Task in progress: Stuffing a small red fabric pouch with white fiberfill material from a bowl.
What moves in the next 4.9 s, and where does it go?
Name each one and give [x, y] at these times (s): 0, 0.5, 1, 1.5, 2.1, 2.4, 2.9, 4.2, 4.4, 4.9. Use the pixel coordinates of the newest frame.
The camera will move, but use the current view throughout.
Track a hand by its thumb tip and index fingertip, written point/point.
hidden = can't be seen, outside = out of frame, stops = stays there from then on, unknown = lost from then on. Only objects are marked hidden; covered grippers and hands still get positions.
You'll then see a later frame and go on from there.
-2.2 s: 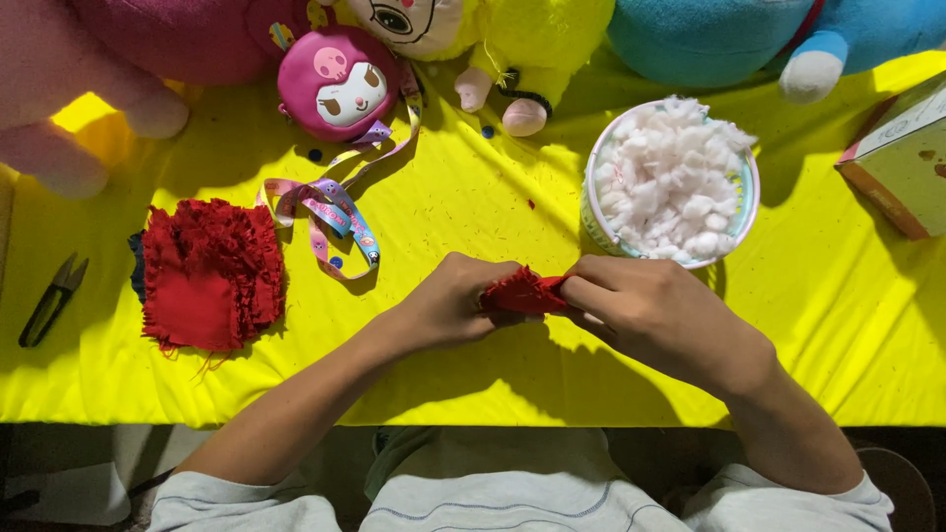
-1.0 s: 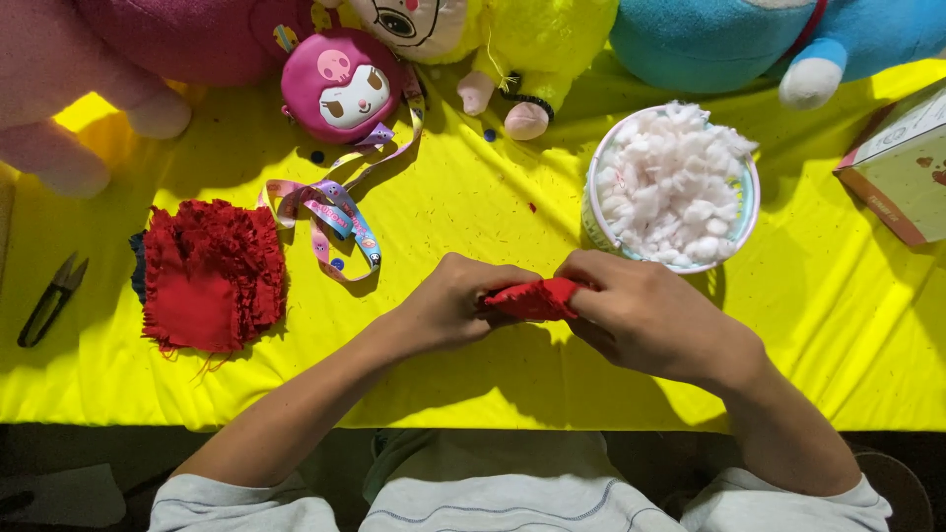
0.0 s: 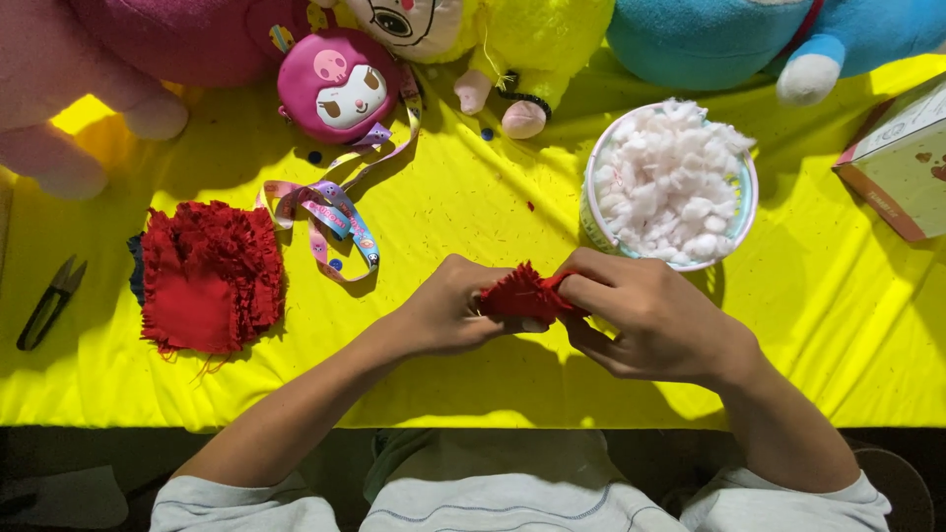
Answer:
red fabric pouch: [523, 296] [523, 298] [523, 293] [527, 277] [522, 271] [519, 280] [516, 278] [507, 275] stops
left hand: [539, 327]/[545, 308] [540, 325]/[538, 317] [531, 317]/[539, 301] [524, 298]/[528, 284] [524, 299]/[537, 269] [529, 311]/[535, 287] [521, 307]/[523, 288] [513, 286]/[499, 291] [524, 294]/[510, 289] [527, 303]/[532, 276]
right hand: [563, 307]/[569, 315] [561, 323]/[573, 330] [564, 317]/[572, 324] [631, 226]/[622, 192] [635, 247]/[634, 231] [568, 298]/[564, 274] [566, 308]/[557, 289] [543, 289]/[542, 270] stops

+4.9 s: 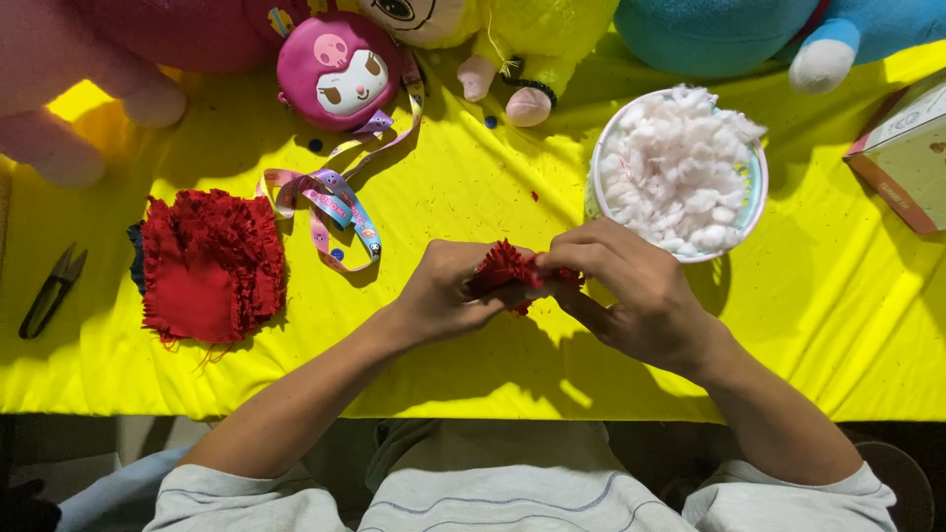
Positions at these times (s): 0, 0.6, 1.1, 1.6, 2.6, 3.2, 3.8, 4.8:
red fabric pouch: [511, 272] [507, 273] [514, 279] [521, 289] [530, 288] [531, 290] [530, 272] [528, 263]
left hand: [530, 295]/[535, 268] [533, 297]/[537, 277] [540, 302]/[533, 290] [530, 308]/[531, 289] [530, 310]/[534, 295] [530, 312]/[542, 290] [533, 299]/[538, 279] [532, 292]/[543, 266]
right hand: [546, 282]/[545, 262] [546, 278]/[533, 276] [543, 293]/[538, 282] [532, 306]/[566, 307] [538, 316]/[584, 319] [557, 305]/[588, 316] [630, 264]/[623, 254] [644, 212]/[640, 201]

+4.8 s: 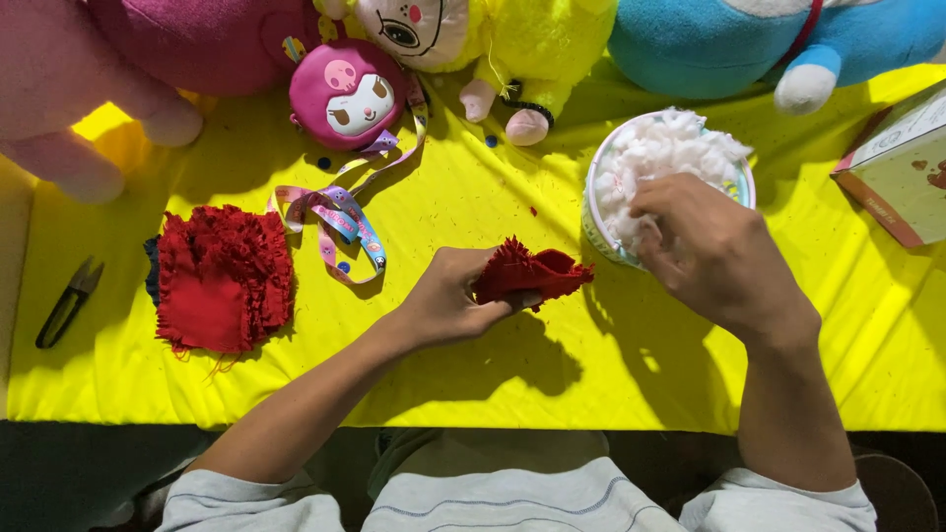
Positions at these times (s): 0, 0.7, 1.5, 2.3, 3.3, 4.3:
white fiberfill tuft: hidden hidden hidden [569, 282] [552, 265] [549, 272]
right hand: [637, 226]/[634, 215] [629, 241]/[650, 226] [697, 195]/[667, 179] [597, 296]/[579, 250] [556, 283]/[565, 273] [557, 283]/[551, 280]

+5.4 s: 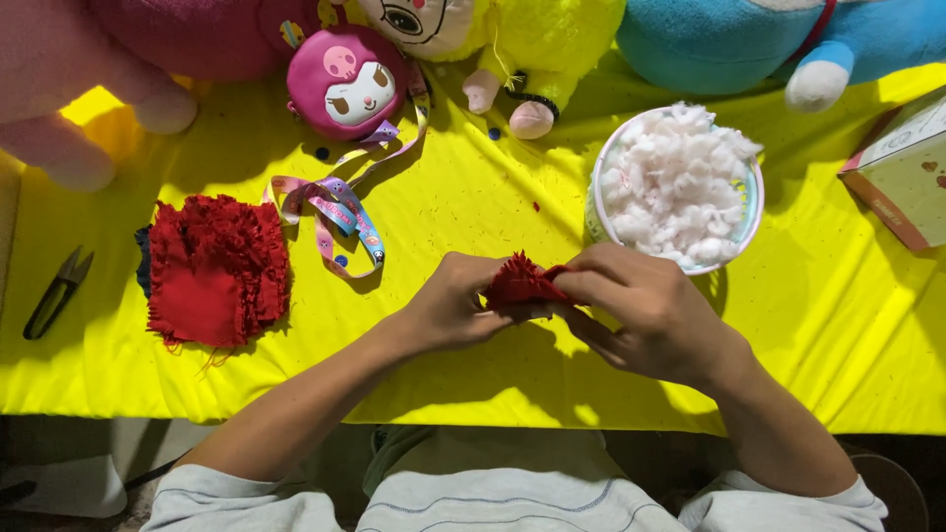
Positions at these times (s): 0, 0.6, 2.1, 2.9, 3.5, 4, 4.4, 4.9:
red fabric pouch: [523, 285] [528, 291] [541, 303] [541, 307] [536, 282] stops
left hand: [540, 310]/[541, 296] [539, 316]/[538, 306] [538, 324]/[555, 303] [538, 321]/[553, 306] [536, 305]/[550, 278] [534, 292]/[539, 282] stops
right hand: [558, 299]/[553, 295] [549, 309]/[570, 315] [572, 318]/[603, 328] [565, 333]/[597, 336] [646, 242]/[643, 185] [654, 232]/[651, 219] [642, 239]/[643, 213] [643, 233]/[644, 223]

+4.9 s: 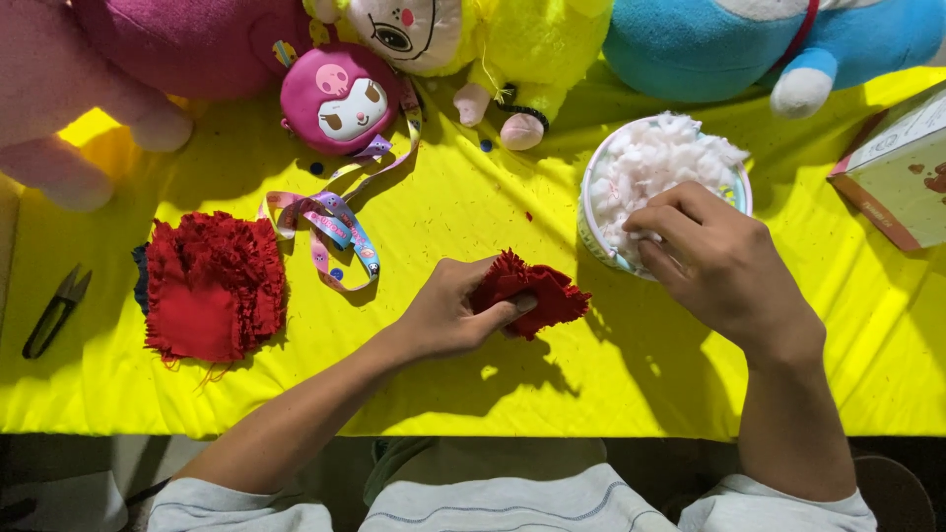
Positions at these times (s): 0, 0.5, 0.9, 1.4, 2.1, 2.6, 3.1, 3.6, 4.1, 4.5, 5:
white fiberfill tuft: hidden hidden [657, 223] [673, 205] [635, 239] [613, 259] [616, 250] [619, 241] [662, 193] [654, 198] [684, 187]
right hand: [634, 240]/[634, 231] [643, 228]/[635, 207] [644, 233]/[641, 214] [673, 211]/[648, 181] [634, 246]/[612, 239] [633, 266]/[623, 254] [630, 250]/[630, 232] [630, 246]/[613, 228] [661, 207]/[664, 215] [667, 195]/[674, 181] [686, 181]/[688, 172]

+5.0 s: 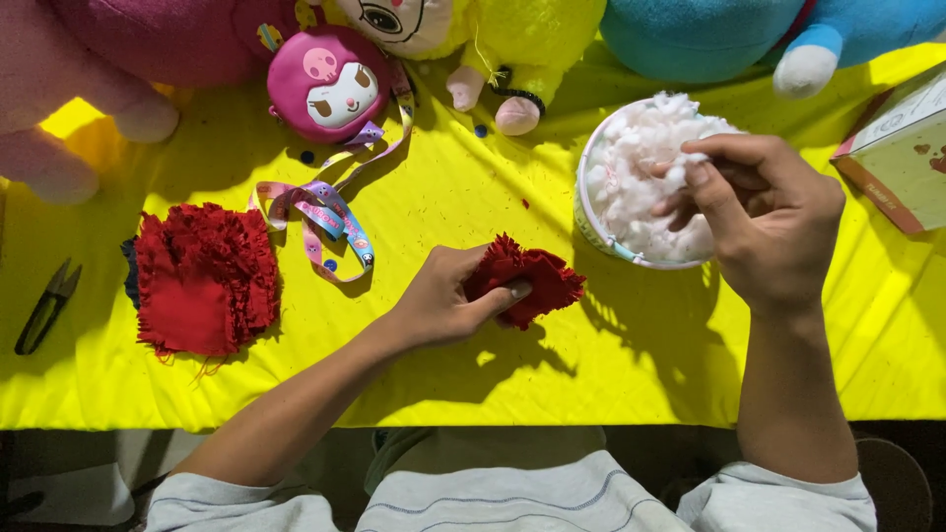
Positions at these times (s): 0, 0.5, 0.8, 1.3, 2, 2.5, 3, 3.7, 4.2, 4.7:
red fabric pouch: [525, 281] [524, 281] [523, 280] [524, 280] [519, 270] [510, 263] [502, 263] [511, 269] [511, 270] [501, 266]
white fiberfill tuft: [684, 168] [678, 163] [664, 182] [670, 191] hidden hidden hidden hidden [548, 261] [528, 263]
left hand: [522, 290]/[525, 281] [522, 290]/[526, 281] [522, 291]/[525, 279] [521, 291]/[521, 285] [517, 284]/[518, 267] [511, 280]/[517, 258] [506, 284]/[517, 260] [514, 292]/[517, 272] [510, 291]/[524, 263] [517, 285]/[519, 273]
right hand: [687, 162]/[689, 153] [708, 182]/[691, 139] [669, 187]/[669, 162] [692, 186]/[660, 176] [570, 267]/[551, 246] [575, 260]/[552, 248] [570, 272]/[545, 262] [572, 272]/[543, 257] [565, 270]/[554, 247] [546, 263]/[531, 253]

